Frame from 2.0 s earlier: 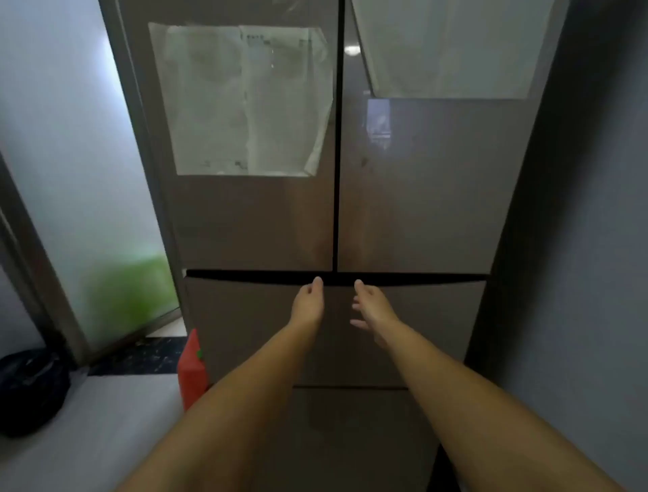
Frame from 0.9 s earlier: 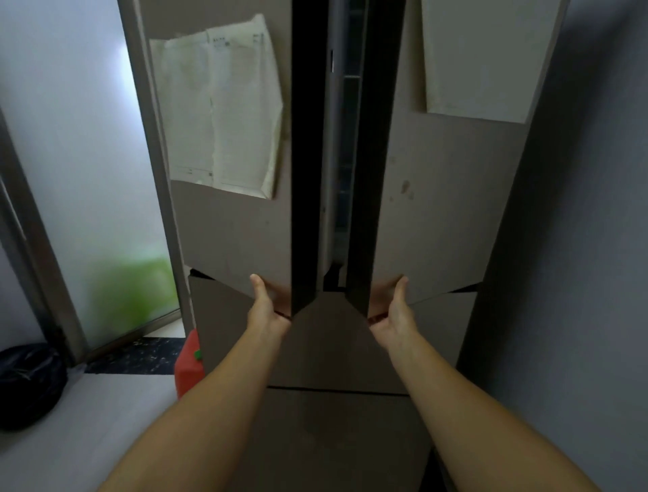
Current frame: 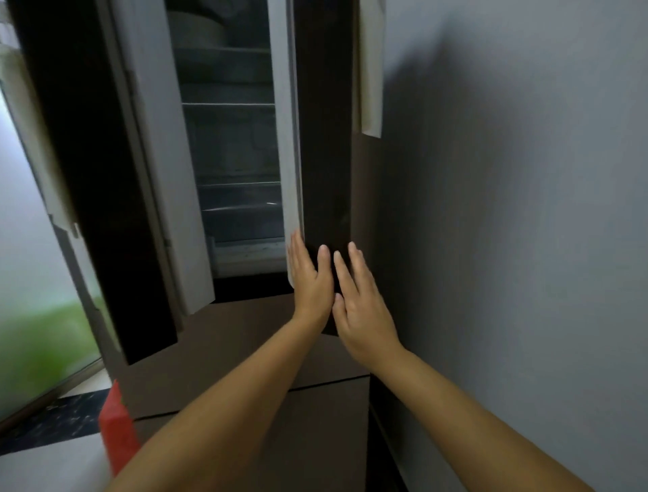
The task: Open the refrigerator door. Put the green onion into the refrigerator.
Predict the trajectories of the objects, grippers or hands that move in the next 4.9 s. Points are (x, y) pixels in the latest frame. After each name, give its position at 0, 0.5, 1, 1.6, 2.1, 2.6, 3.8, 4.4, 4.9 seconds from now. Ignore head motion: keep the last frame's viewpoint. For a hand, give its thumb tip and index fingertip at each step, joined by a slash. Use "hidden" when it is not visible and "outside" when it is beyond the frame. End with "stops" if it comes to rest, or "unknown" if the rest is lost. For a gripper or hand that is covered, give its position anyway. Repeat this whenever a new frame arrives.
refrigerator door with wrinkled paper and three bins: (111, 172) (111, 172) (111, 172) (111, 172) (56, 128) outside outside outside hidden
refrigerator door with smooth paper and two bins: (329, 162) (420, 131) (421, 129) (422, 134) (422, 134) hidden hidden hidden hidden
left hand: (325, 245)/(300, 224) (426, 277)/(435, 233) (451, 268)/(467, 231) (278, 238)/(289, 201) (191, 250)/(193, 225) (62, 262)/(64, 266) outside outside unknown
right hand: (334, 290)/(343, 249) (436, 268)/(468, 235) (477, 272)/(492, 243) (306, 253)/(298, 222) (188, 246)/(177, 237) (111, 290)/(96, 279) outside outside unknown

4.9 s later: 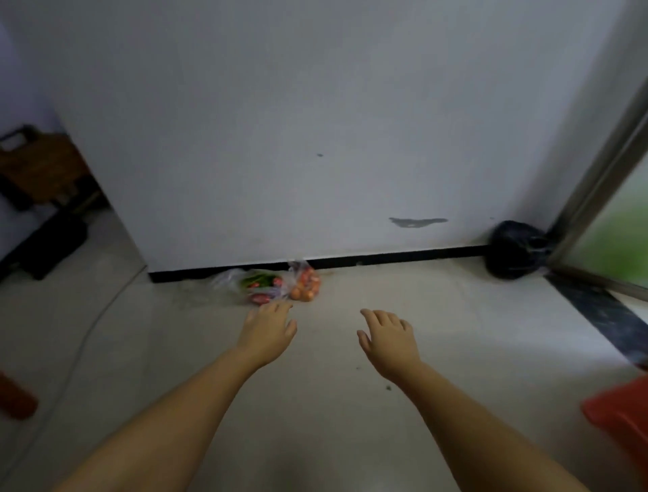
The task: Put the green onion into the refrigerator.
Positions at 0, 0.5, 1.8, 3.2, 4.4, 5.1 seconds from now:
bunch of large thick green onions: hidden hidden (256, 258) (256, 258) (271, 254) (266, 230)
small thin green onion: hidden hidden hidden hidden (273, 262) (262, 243)
left hand: (293, 318)/(290, 300) (251, 263)/(248, 254) (255, 253)/(257, 253) (279, 272)/(284, 268) (274, 262)/(274, 265) (264, 240)/(267, 241)
right hand: (359, 328)/(362, 307) (306, 257)/(308, 246) (264, 253)/(266, 251) (285, 279)/(281, 274) (276, 262)/(277, 260) (289, 232)/(285, 234)

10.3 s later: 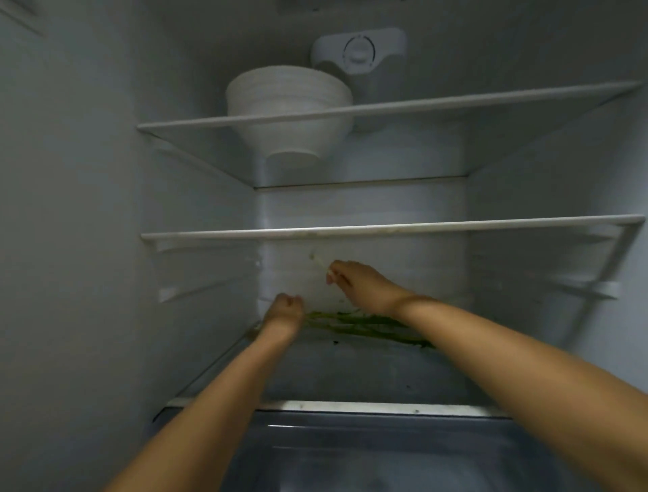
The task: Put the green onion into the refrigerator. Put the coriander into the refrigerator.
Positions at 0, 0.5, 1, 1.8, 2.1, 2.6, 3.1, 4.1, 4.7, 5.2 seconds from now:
small thin green onion: (329, 272) (300, 320) (331, 339) (331, 339) hidden hidden hidden hidden hidden hidden
left hand: (300, 297)/(296, 309) (281, 355)/(277, 323) (287, 341)/(283, 334) outside unknown
right hand: (334, 273)/(329, 280) (301, 334)/(297, 324) (341, 310)/(348, 310) outside unknown

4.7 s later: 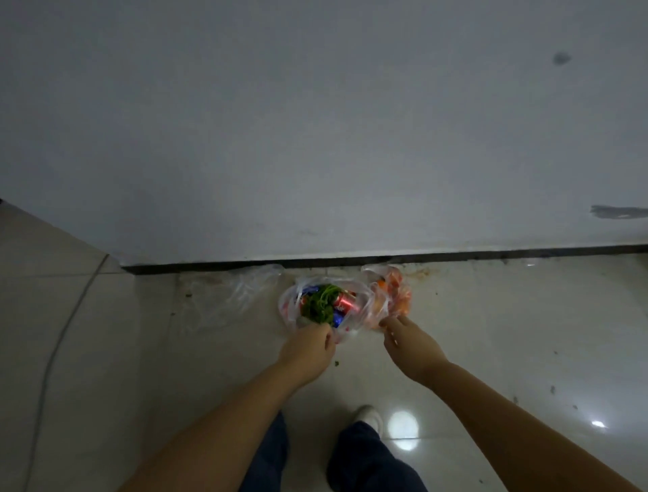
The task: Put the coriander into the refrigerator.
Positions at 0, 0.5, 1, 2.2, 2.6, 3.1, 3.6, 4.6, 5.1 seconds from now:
slender green onion with long leaves: hidden hidden hidden hidden (343, 294) (343, 286) (343, 284) (506, 307) hidden
leafy coriander bunch: (320, 302) (320, 302) (324, 303) (319, 305) (320, 303) (327, 301) (324, 305) (399, 287) hidden
left hand: (335, 334)/(331, 344) (331, 293)/(330, 297) (339, 287)/(339, 282) (328, 290)/(328, 278) (329, 283)/(325, 280) (332, 280)/(333, 280) (334, 285)/(335, 286) (428, 207)/(429, 221) unknown
right hand: (385, 332)/(379, 320) (345, 294)/(342, 291) (355, 287)/(348, 274) (337, 288)/(338, 286) (335, 286)/(332, 283) (346, 285)/(340, 282) (343, 283)/(341, 285) (522, 265)/(511, 260) unknown

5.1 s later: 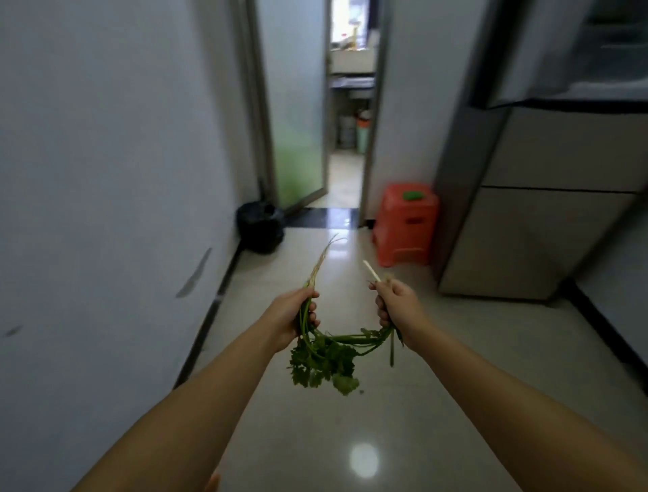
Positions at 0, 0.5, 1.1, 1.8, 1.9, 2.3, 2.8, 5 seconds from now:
slender green onion with long leaves: (390, 323) outside outside outside outside outside outside hidden
leafy coriander bunch: (319, 353) (563, 294) (590, 166) (615, 86) (614, 78) (596, 49) (570, 34) (587, 16)
left hand: (314, 292)/(319, 299) (593, 233)/(596, 243) (631, 115)/(630, 122) (643, 37)/(644, 44) (639, 30)/(640, 36) (609, 2)/(613, 8) (558, 2)/(563, 5) outside
right hand: (377, 284)/(369, 290) outside outside outside outside outside outside outside

